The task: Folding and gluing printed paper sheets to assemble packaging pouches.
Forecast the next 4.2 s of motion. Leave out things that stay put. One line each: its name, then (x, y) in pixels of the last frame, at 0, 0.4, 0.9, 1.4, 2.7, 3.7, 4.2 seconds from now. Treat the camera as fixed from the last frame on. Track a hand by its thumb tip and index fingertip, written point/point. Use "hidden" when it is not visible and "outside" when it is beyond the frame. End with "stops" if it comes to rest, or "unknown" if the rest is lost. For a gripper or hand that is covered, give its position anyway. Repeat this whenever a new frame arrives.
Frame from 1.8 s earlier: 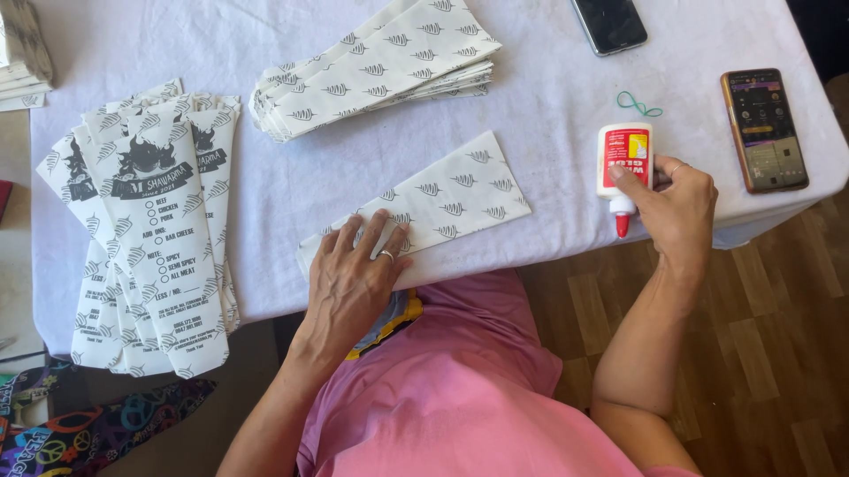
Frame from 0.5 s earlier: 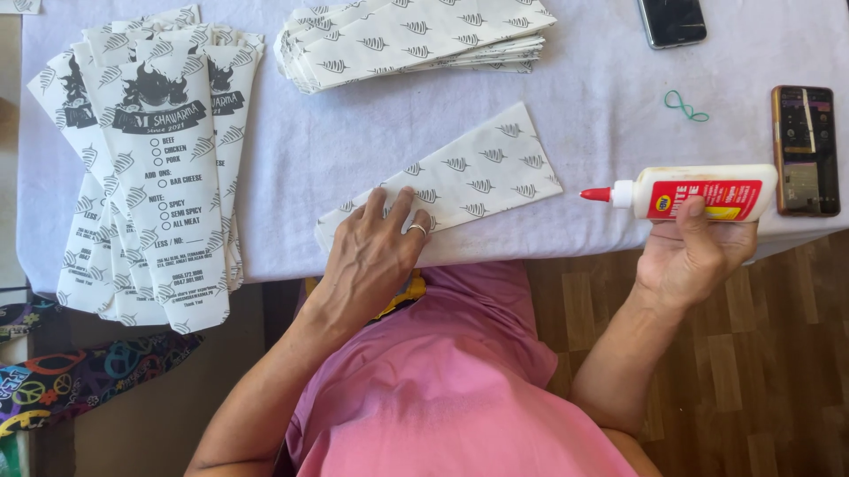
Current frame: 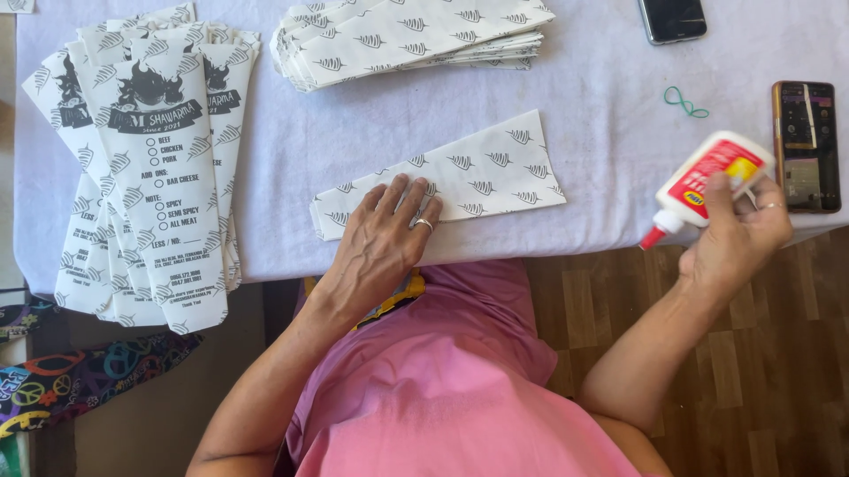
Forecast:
white glue bottle with red nozzle: (710, 184) (684, 181) stops
printed white paper pouch: (442, 184) (448, 214) (483, 278) (484, 278) (437, 200) stops
left hand: (413, 218)/(434, 199) (420, 254)/(440, 232) (432, 281)/(440, 256) (430, 274)/(438, 253) (409, 234)/(420, 227) (412, 237)/(435, 225) (437, 235)/(453, 210)
right hand: (714, 172)/(738, 166) (643, 183)/(679, 156) (575, 246)/(597, 219) (577, 235)/(594, 231) (531, 239)/(535, 238) (468, 232)/(470, 193) (478, 240)/(498, 158)

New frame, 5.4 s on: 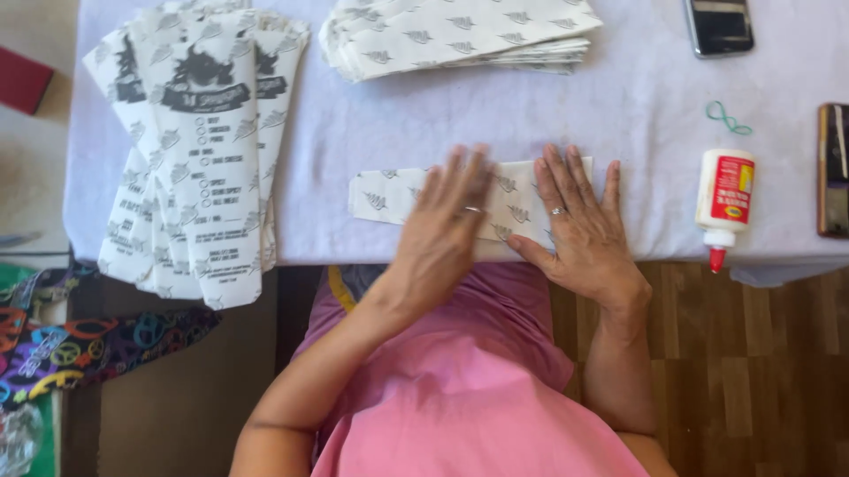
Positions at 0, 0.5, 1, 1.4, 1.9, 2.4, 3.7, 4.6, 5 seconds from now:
left hand: (471, 214)/(495, 168) (442, 245)/(386, 163) (444, 263)/(434, 184) (444, 268)/(432, 186) (453, 266)/(421, 174) (492, 270)/(477, 172) (441, 267)/(401, 171) (430, 265)/(372, 172) (458, 243)/(467, 206)
right hand: (510, 239)/(537, 161) (509, 249)/(546, 160) (498, 248)/(532, 161) (472, 260)/(523, 160) (518, 235)/(582, 160) (515, 231)/(583, 161) (518, 229)/(583, 161) (519, 232)/(584, 162) (668, 201)/(696, 170)

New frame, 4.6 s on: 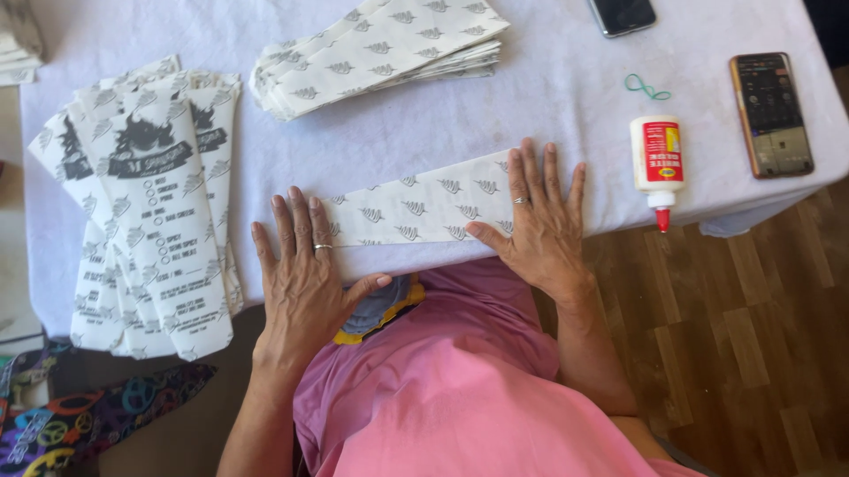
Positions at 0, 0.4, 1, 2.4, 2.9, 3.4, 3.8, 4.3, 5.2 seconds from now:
white glue bottle with red nozzle: (658, 162) (658, 162) (676, 166) (530, 198) (404, 225) (651, 148) (636, 160) stops
printed white paper pouch: (419, 207) (432, 211) (437, 190) (430, 197) (423, 188) (433, 192) (434, 192) (427, 197) (419, 197)
left hand: (389, 277)/(315, 199) (412, 251)/(414, 214) (399, 206)/(393, 212) (393, 183)/(385, 190) (393, 171)/(386, 180) (442, 269)/(430, 208) (443, 281)/(442, 209) (418, 290)/(390, 210) (418, 279)/(365, 199)
right hand: (469, 229)/(515, 152) (594, 174)/(615, 140) (673, 166)/(698, 150) (522, 208)/(568, 188) (403, 239)/(435, 208) (669, 137)/(675, 123) (554, 176)/(556, 150) (489, 225)/(501, 159) (470, 189)/(493, 121)

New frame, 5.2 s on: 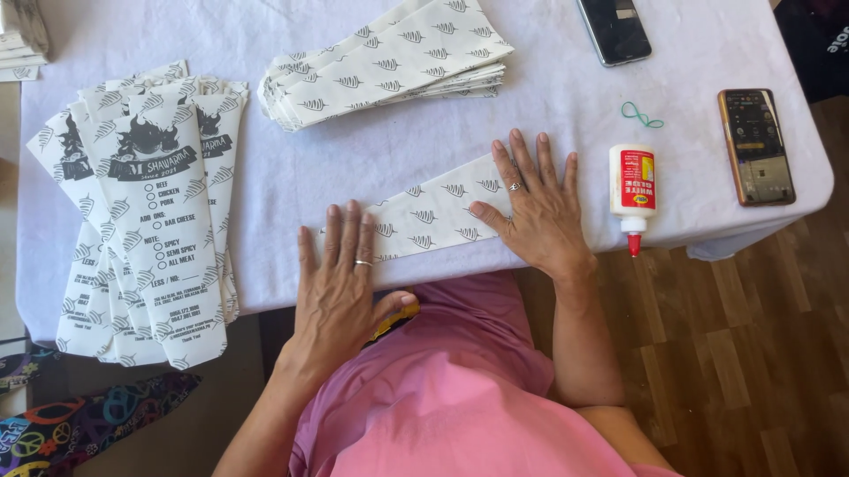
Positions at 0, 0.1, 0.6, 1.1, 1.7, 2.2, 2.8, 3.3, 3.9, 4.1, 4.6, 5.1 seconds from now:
white glue bottle with red nozzle: (633, 188) (633, 188) (633, 188) (633, 188) (633, 188) (633, 188) (633, 188) (642, 187) (561, 186) (622, 175) (543, 188) (383, 224)
printed white paper pouch: (422, 216) (421, 217) (432, 213) (429, 214) (427, 248) (144, 235) (144, 250) stops
printed white paper pouch: (391, 64) (391, 64) (391, 64) (391, 64) (391, 64) (389, 62) (421, 184) (422, 190) (431, 185) (430, 184) (429, 185) (425, 172)
left hand: (418, 297)/(369, 216) (413, 297)/(347, 217) (473, 291)/(420, 201) (451, 296)/(385, 195) (433, 284)/(437, 263) (116, 247)/(49, 235) (399, 235)/(399, 203) (399, 228)/(397, 216) (381, 199)/(369, 213) (383, 197)/(369, 210) (376, 188)/(374, 195) (367, 178)/(371, 183)
right hand: (471, 209)/(496, 145) (471, 209)/(495, 144) (471, 207)/(496, 145) (470, 208)/(501, 142) (507, 128)/(513, 96) (425, 99)/(400, 54) (538, 174)/(550, 147) (636, 186)/(661, 171) (552, 191)/(591, 181) (612, 175)/(652, 177) (531, 197)/(572, 181) (373, 242)/(404, 213)

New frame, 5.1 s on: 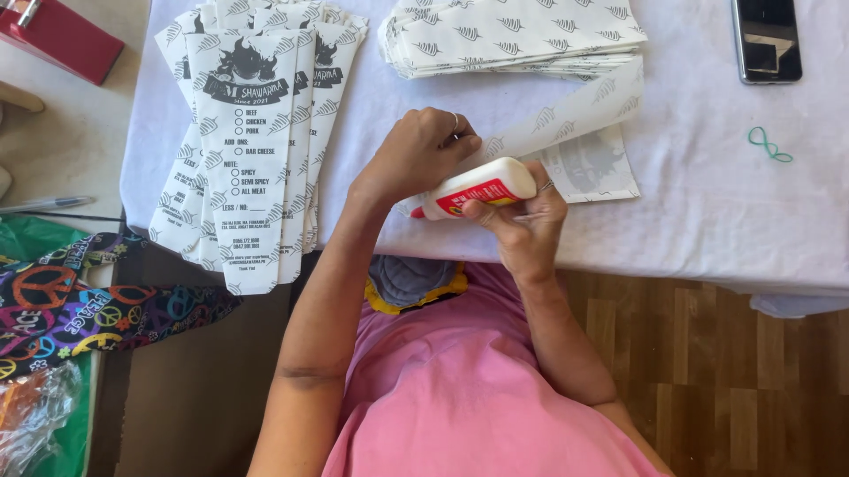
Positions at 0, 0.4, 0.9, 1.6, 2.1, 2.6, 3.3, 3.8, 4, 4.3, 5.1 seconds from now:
white glue bottle with red nozzle: (478, 191) (740, 199) (764, 225) stops
printed white paper pouch: (531, 148) (532, 162) (521, 166) (519, 171) (522, 168) (518, 170) (514, 170) (515, 172) (522, 171) (527, 168) (254, 138)
left hand: (469, 141)/(470, 147) (491, 213)/(485, 198) (456, 190)/(454, 194) (434, 189)/(436, 192) (435, 199)/(474, 192) (437, 208)/(473, 193) (498, 177)/(482, 153) (437, 199)/(400, 141) (443, 192)/(430, 132) (525, 273)/(523, 192) (234, 154)/(227, 147)
right hand: (462, 207)/(500, 185) (755, 187)/(791, 186) (606, 213)/(603, 209) (602, 214)/(599, 213) (603, 216)/(579, 214) (534, 191)/(536, 157) (517, 210)/(542, 135) (557, 201)/(631, 135) (514, 269)/(551, 186) (592, 261)/(631, 198) (558, 70)/(548, 12)

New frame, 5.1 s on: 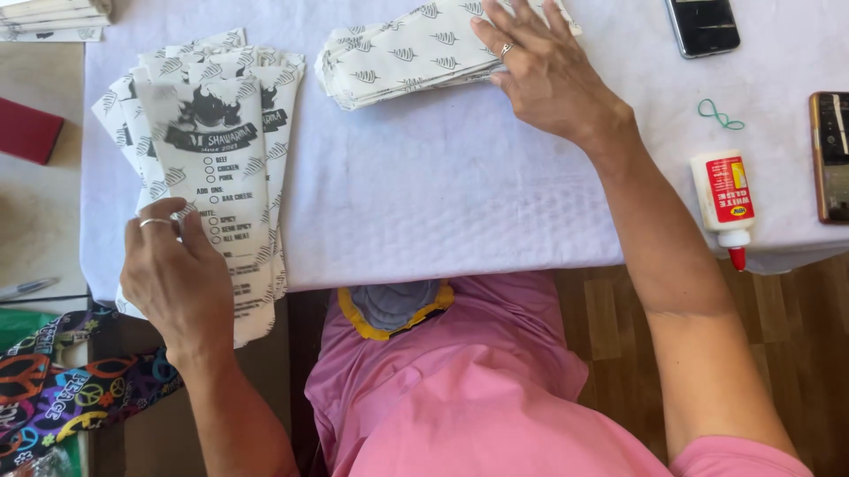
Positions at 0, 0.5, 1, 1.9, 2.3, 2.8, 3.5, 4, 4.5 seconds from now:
white glue bottle with red nozzle: (724, 199) (724, 199) (727, 215) (681, 179) (680, 181) (528, 197) (592, 181) (670, 182) (670, 182)
printed white paper pouch: (206, 192) (208, 211) stops
printed white paper pouch: (448, 46) (475, 171) (480, 172) (481, 173) (483, 172) (477, 167) (476, 176) (475, 177) (470, 177)
left hand: (188, 213)/(180, 207) (411, 218)/(414, 197) (442, 216)/(442, 197) (427, 187)/(412, 196) (424, 179)/(416, 187) (415, 171)/(414, 176) (443, 226)/(431, 207) (419, 207)/(433, 202) (390, 208)/(391, 221)
right hand: (499, 75)/(476, 22) (534, 223)/(544, 178) (707, 199)/(740, 200) (677, 174)/(730, 167) (682, 178)/(726, 171) (530, 198)/(568, 178) (610, 174)/(665, 149) (602, 187)/(601, 188) (552, 204)/(549, 205)

